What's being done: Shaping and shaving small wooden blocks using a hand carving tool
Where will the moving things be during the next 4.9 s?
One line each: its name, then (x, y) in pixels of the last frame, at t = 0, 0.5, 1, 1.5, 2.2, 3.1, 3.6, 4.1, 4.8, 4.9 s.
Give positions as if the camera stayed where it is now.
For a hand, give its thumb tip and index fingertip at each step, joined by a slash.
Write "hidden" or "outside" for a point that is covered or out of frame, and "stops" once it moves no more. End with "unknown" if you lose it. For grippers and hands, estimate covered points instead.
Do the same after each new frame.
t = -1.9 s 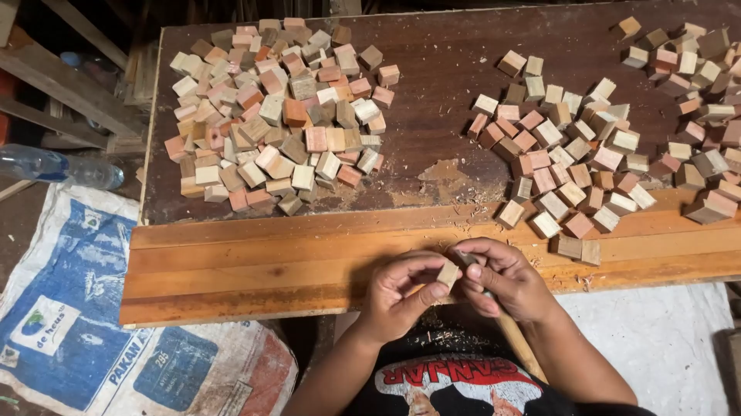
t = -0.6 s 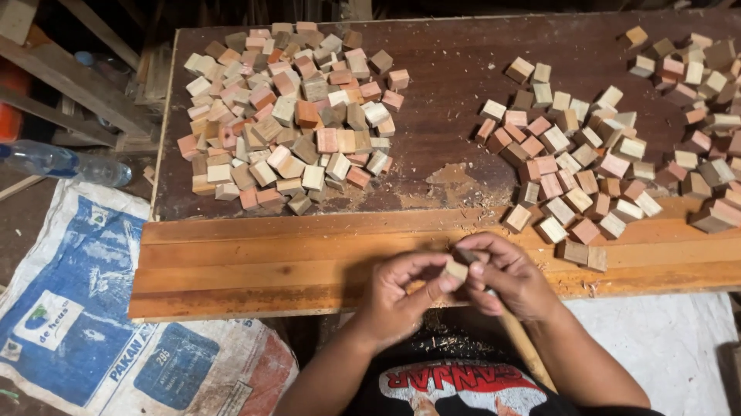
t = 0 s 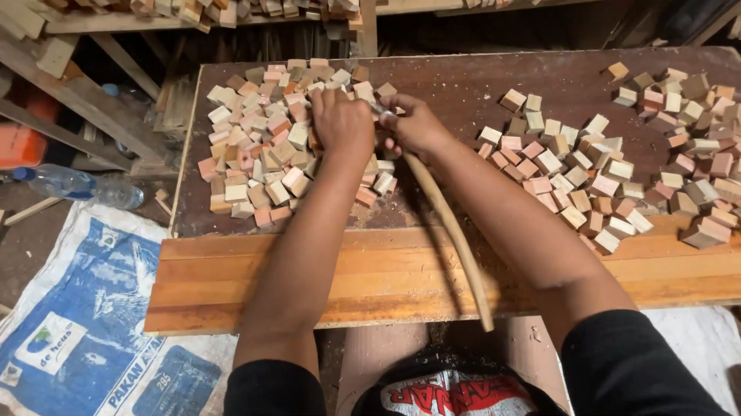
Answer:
carving knife with long wooden handle: (438, 202) (609, 251) (576, 320) (567, 331) (517, 352) (518, 357) (520, 350) (519, 356) (518, 346) (524, 346)
pale wooden block: (396, 175) (362, 115) stops
cream wooden block: (490, 135) (496, 145) (502, 152) (507, 167) (463, 271) (461, 289) (467, 282) (466, 283) (473, 288) (468, 277)
left hand: (355, 104)/(356, 110) (487, 133)/(502, 119) (487, 156)/(486, 153) (484, 175)/(492, 163) (455, 290)/(449, 266) (458, 305)/(451, 281) (453, 293)/(454, 273) (466, 306)/(455, 279) (470, 308)/(467, 282) (452, 289)/(462, 269)
right hand: (383, 117)/(381, 103) (572, 122)/(559, 100) (547, 238)/(532, 208) (544, 263)/(528, 238) (468, 298)/(453, 263) (479, 309)/(462, 285) (493, 300)/(474, 277) (480, 310)/(461, 274) (486, 293)/(473, 275) (495, 292)/(478, 263)

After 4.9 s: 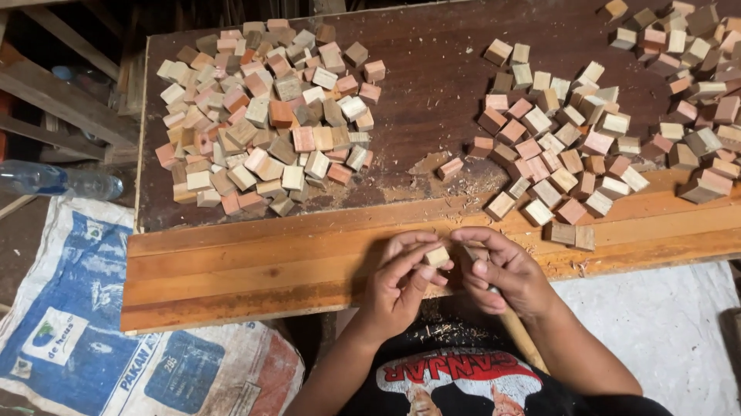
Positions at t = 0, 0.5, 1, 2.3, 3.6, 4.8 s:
carving knife with long wooden handle: (507, 317) (503, 315) (505, 320) (510, 317) (498, 337) (492, 332)
cream wooden block: (437, 257) (440, 264) (429, 255) (438, 266) (430, 271) (431, 264)
left hand: (428, 265)/(439, 243) (427, 266)/(438, 247) (437, 260)/(427, 241) (439, 278)/(429, 261) (437, 285)/(426, 253) (430, 283)/(427, 256)
right hand: (477, 263)/(459, 233) (469, 266)/(454, 248) (476, 268)/(457, 238) (475, 265)/(455, 233) (457, 295)/(437, 260) (453, 289)/(433, 254)

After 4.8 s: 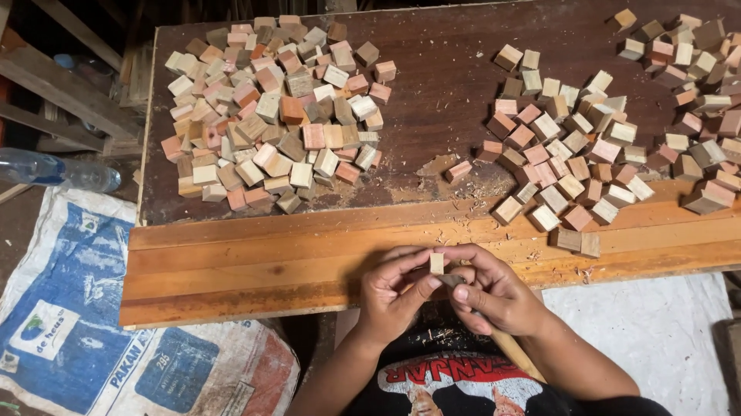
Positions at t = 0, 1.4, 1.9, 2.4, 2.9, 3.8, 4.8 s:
carving knife with long wooden handle: (497, 333) (501, 327) (501, 325) (509, 316) (472, 187) (606, 133) (504, 341)
cream wooden block: (437, 263) (440, 262) (439, 269) (457, 302) (434, 217) (399, 86) (399, 86)
light tan wooden block: (508, 57) (508, 57) (508, 57) (508, 57) (508, 57) hidden (445, 257)
left hand: (435, 282)/(433, 255) (438, 281)/(435, 251) (439, 291)/(433, 260) (451, 325)/(448, 292) (365, 84)/(362, 88) (539, 34)/(530, 11) (444, 276)/(439, 243)
right hand: (458, 289)/(439, 254) (464, 282)/(442, 247) (470, 278)/(451, 259) (476, 263)/(458, 241) (403, 84)/(403, 64) outside (457, 284)/(444, 237)

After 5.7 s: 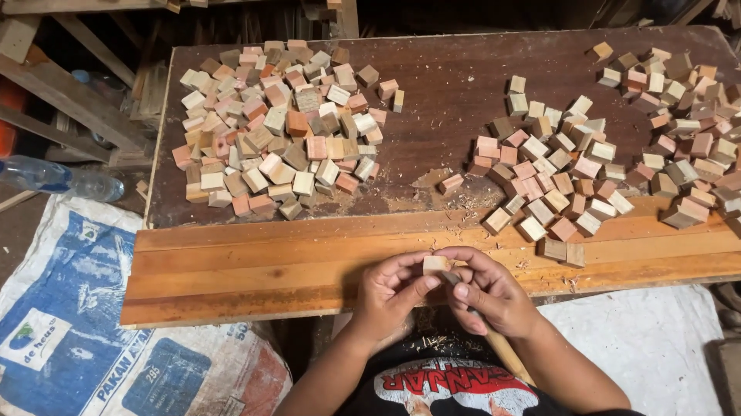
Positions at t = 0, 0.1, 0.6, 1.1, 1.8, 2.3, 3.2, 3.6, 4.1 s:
light tan wooden block: (435, 266) (435, 266) (434, 273) (424, 261) (435, 273) (428, 267) (421, 263) (426, 277) (415, 251)
left hand: (432, 287)/(429, 256) (431, 288)/(428, 257) (431, 290)/(431, 260) (428, 279)/(422, 245) (434, 294)/(431, 266) (428, 285)/(422, 258) (423, 284)/(417, 261) (423, 301)/(425, 271) (421, 270)/(407, 252)
right hand: (457, 288)/(436, 256) (458, 289)/(437, 257) (461, 288)/(441, 265) (467, 282)/(446, 253) (456, 280)/(437, 259) (451, 284)/(433, 258) (452, 286)/(431, 251) (455, 271)/(435, 255) (459, 279)/(445, 250)

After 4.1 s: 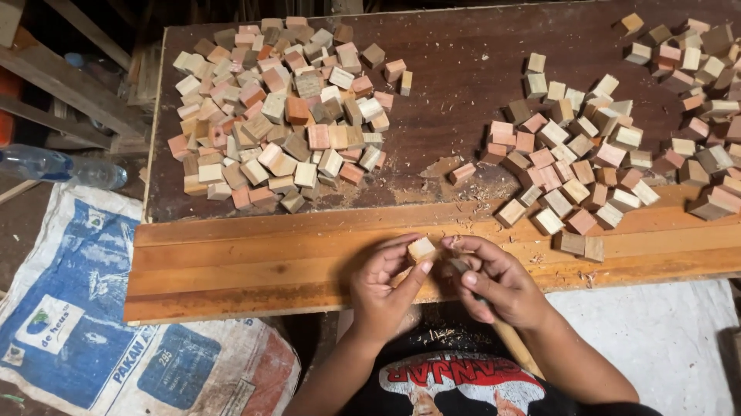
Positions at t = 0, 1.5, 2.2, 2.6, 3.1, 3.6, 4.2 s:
light tan wooden block: (421, 250) (425, 258) (430, 263) (433, 268) (434, 259) (433, 268) (428, 270)
left hand: (428, 266)/(414, 247) (435, 277)/(420, 246) (437, 282)/(427, 254) (438, 286)/(430, 258) (426, 277)/(430, 243) (438, 286)/(433, 260) (433, 286)/(432, 263)
right hand: (468, 274)/(454, 244) (457, 284)/(438, 253) (459, 272)/(439, 250) (460, 279)/(443, 256) (470, 275)/(447, 237) (459, 289)/(440, 259) (455, 290)/(435, 261)

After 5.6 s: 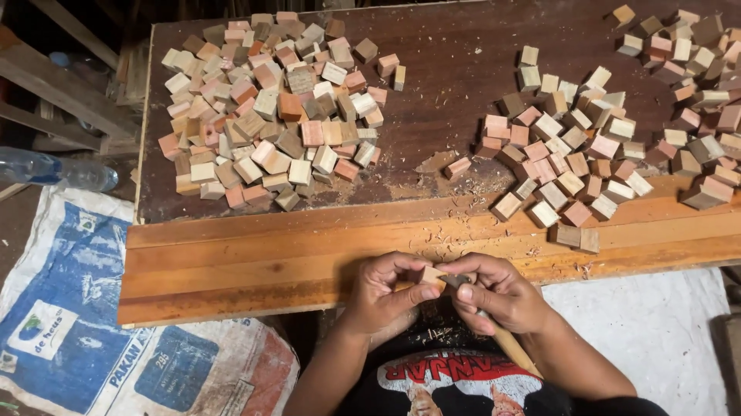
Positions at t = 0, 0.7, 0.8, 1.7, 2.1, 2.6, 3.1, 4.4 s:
carving knife with long wooden handle: (498, 333) (483, 154) (469, 143) (562, 303) (494, 325) (511, 318) (501, 332) (508, 329)
light tan wooden block: (433, 277) hidden hidden (413, 126) stops
pink wooden block: (457, 168) (457, 168) (457, 168) (456, 228) (425, 249) (442, 261) (436, 267) (435, 272)
left hand: (433, 296)/(426, 274) (373, 119)/(360, 104) (374, 112)/(363, 86) (452, 235)/(461, 226) (425, 266)/(424, 238) (444, 274)/(441, 245) (432, 286)/(428, 264) (435, 294)/(427, 264)
right hand: (463, 289)/(445, 268) (424, 54)/(428, 50) (415, 51)/(418, 49) (524, 235)/(498, 205) (444, 277)/(428, 242) (475, 262)/(455, 242) (462, 286)/(438, 264) (474, 281)/(452, 257)

